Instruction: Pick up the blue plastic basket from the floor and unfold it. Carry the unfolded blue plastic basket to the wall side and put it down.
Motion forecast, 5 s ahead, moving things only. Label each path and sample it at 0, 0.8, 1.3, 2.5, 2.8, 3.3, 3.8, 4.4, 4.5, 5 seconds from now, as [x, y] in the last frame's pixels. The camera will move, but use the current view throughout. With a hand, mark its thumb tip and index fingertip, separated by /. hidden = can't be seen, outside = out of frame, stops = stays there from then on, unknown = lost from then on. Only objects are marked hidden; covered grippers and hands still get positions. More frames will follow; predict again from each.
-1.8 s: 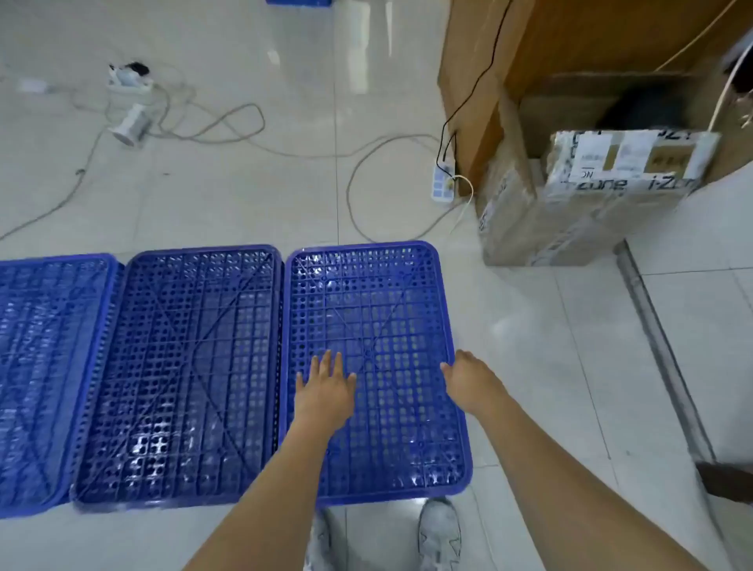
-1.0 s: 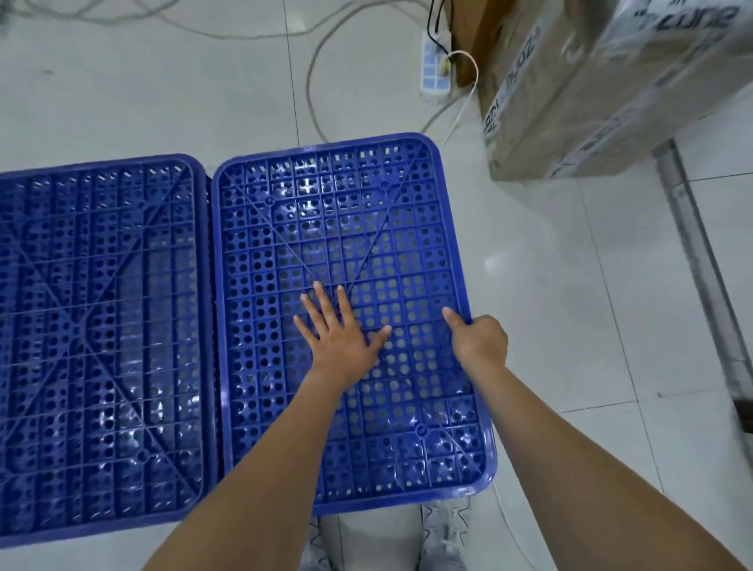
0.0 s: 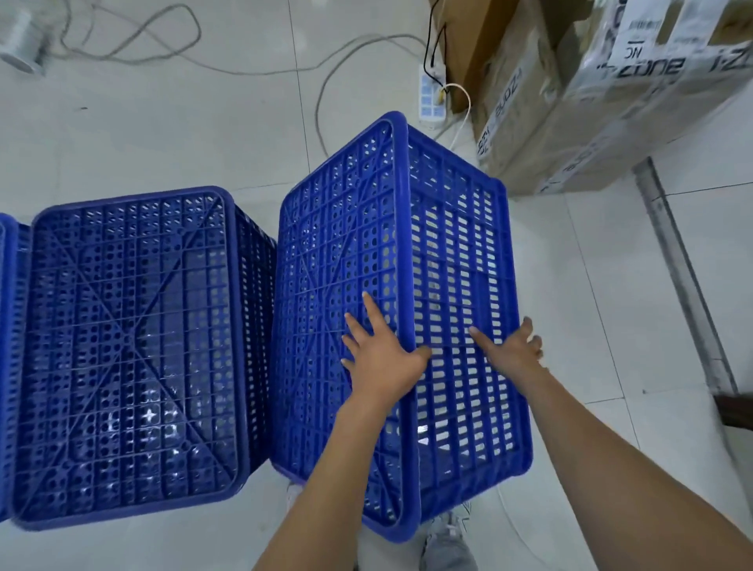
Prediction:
blue perforated plastic basket: [400, 324] [385, 316] [366, 312] [378, 328] [383, 336] [208, 564] hidden hidden hidden hidden
left hand: [428, 344]/[364, 293] [358, 357]/[284, 313] [326, 360]/[277, 317] [284, 330]/[271, 321] [277, 334]/[269, 329] outside unknown
right hand: [465, 328]/[527, 318] [424, 315]/[453, 331] [403, 303]/[424, 328] [463, 302]/[472, 304] [477, 297]/[482, 305] [577, 202]/[597, 262] unknown

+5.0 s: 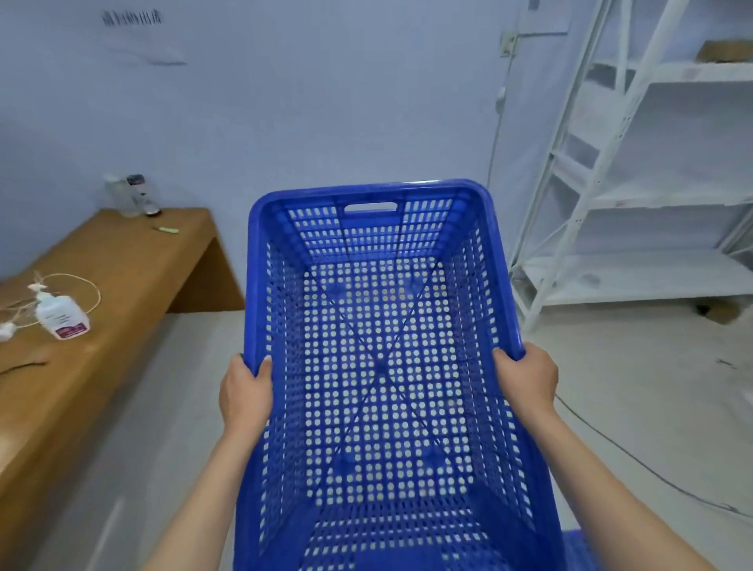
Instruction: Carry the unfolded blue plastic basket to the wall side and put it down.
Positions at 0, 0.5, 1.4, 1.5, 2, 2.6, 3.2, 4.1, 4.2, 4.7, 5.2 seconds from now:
blue perforated plastic basket: [386, 374] [360, 264] [353, 242] [354, 249] [353, 286] [357, 298] [361, 295] stops
left hand: [267, 356]/[257, 365] [289, 258]/[284, 262] [328, 273]/[325, 277] [334, 282]/[331, 286] [354, 311]/[351, 317] [359, 317]/[357, 318] [317, 309]/[304, 301] [317, 305]/[306, 298] [324, 292]/[316, 287] [338, 207]/[333, 207] [391, 193]/[394, 189]
right hand: [500, 351]/[500, 363] [426, 244]/[430, 254] [378, 206]/[385, 209] [369, 212]/[375, 213] [357, 254]/[356, 254] [380, 289]/[375, 280] [410, 300]/[416, 297] [407, 294]/[416, 286] [398, 288]/[406, 280] [379, 204]/[386, 199] [421, 205]/[437, 200]

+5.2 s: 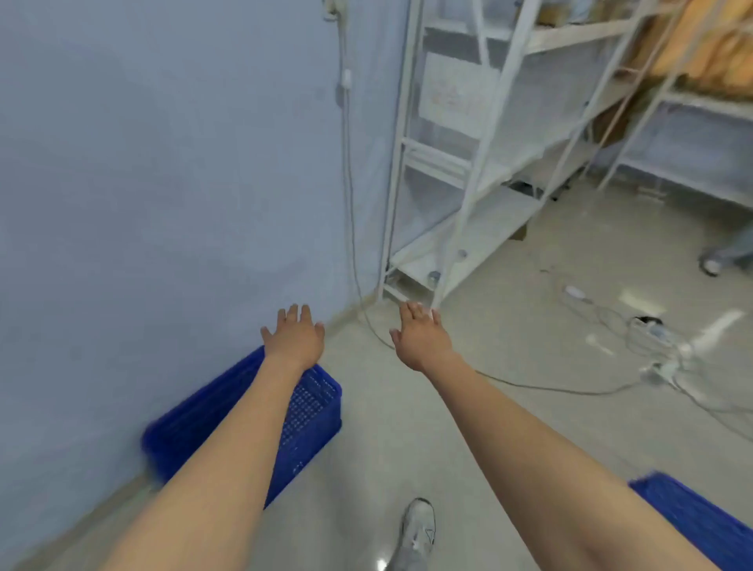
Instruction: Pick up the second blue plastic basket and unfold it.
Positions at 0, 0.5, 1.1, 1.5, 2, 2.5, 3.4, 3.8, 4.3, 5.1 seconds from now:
left hand: [317, 322]/[304, 304] outside/[738, 483] outside outside outside outside outside outside outside outside
right hand: [395, 326]/[406, 301] outside outside outside outside outside outside outside outside outside

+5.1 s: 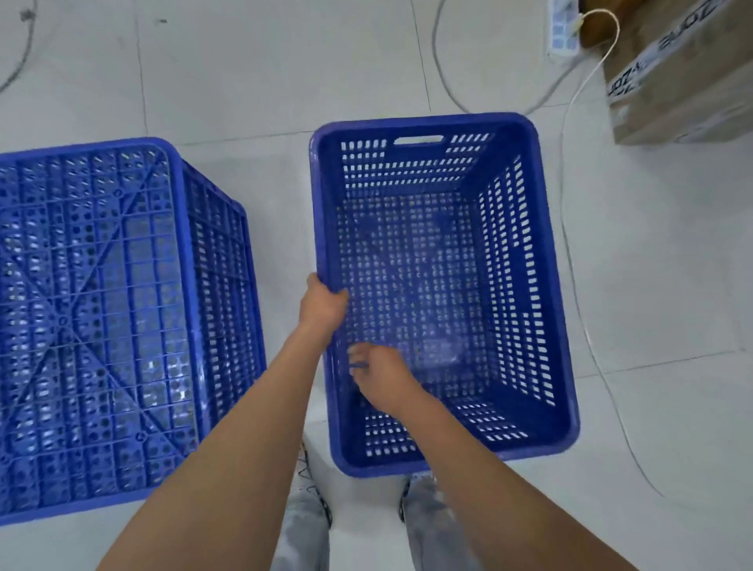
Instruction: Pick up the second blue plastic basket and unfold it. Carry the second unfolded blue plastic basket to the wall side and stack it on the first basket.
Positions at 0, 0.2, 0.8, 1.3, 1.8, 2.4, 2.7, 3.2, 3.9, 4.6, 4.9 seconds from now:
dark blue perforated plastic basket: [438, 292] [428, 293] [425, 294] [387, 273] hidden hidden hidden hidden hidden hidden outside
left hand: [346, 289]/[327, 276] [337, 294]/[317, 278] [330, 292]/[322, 283] [131, 260]/[119, 271] unknown
right hand: [360, 366]/[356, 355] [450, 309]/[455, 297] [526, 280]/[533, 282] [599, 190]/[604, 212] unknown

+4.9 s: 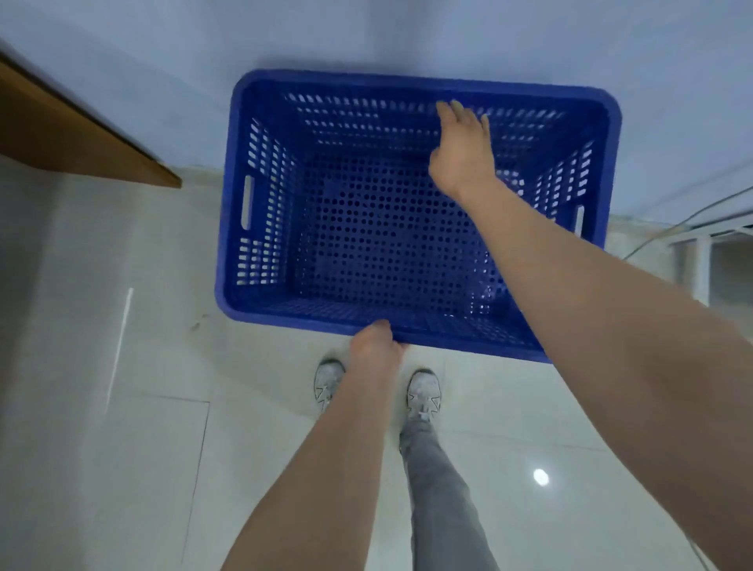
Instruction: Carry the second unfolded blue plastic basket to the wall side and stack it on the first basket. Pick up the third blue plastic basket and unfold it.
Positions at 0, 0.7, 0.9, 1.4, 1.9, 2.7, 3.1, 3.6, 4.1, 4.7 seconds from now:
dark blue perforated plastic basket: [406, 218] [403, 231] [409, 222] [417, 208] [410, 211] [386, 267] stops
left hand: [392, 325]/[393, 322] [299, 224]/[270, 197] [258, 238]/[213, 213] [236, 210]/[226, 203] [236, 212]/[224, 207] [322, 16]/outside unknown
right hand: [446, 155]/[448, 104] [556, 270]/[615, 229] [567, 265]/[618, 217] [586, 238]/[609, 223] [578, 237]/[593, 222] outside unknown

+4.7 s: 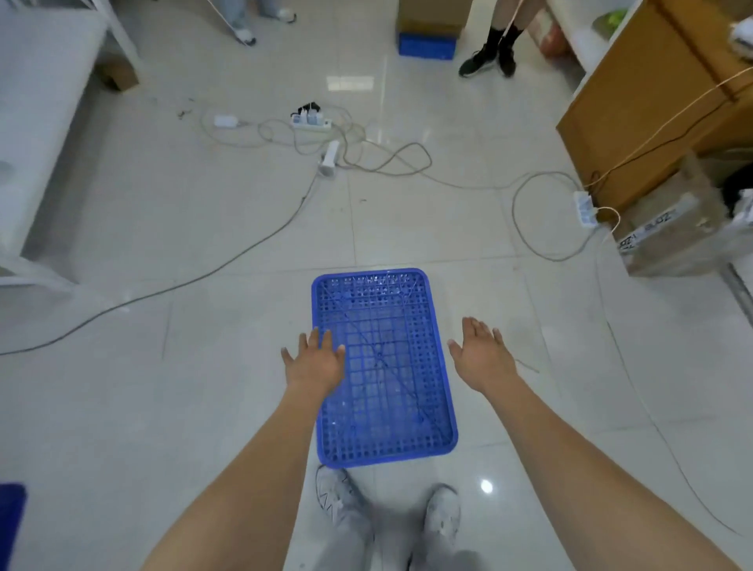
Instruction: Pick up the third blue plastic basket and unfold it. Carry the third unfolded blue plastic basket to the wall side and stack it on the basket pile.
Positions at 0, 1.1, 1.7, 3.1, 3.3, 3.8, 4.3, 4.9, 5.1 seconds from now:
lighter blue perforated plastic basket: [381, 363] [371, 360] [431, 349] [402, 339] [391, 341] [382, 352] [383, 359] [387, 369] [389, 377]
left hand: [339, 344]/[326, 329] [399, 384]/[371, 346] [396, 348]/[390, 347] [368, 345]/[360, 348] [371, 331]/[361, 334] [337, 366]/[326, 356] [335, 363]/[325, 354] [334, 361]/[329, 361] [324, 356]/[320, 361]
right hand: [454, 338]/[470, 316] [436, 355]/[446, 362] [407, 343]/[414, 354] [409, 342]/[412, 352] [394, 349]/[393, 356] [457, 355]/[472, 353] [457, 366]/[462, 372] [455, 359]/[457, 359] [458, 339]/[462, 341]

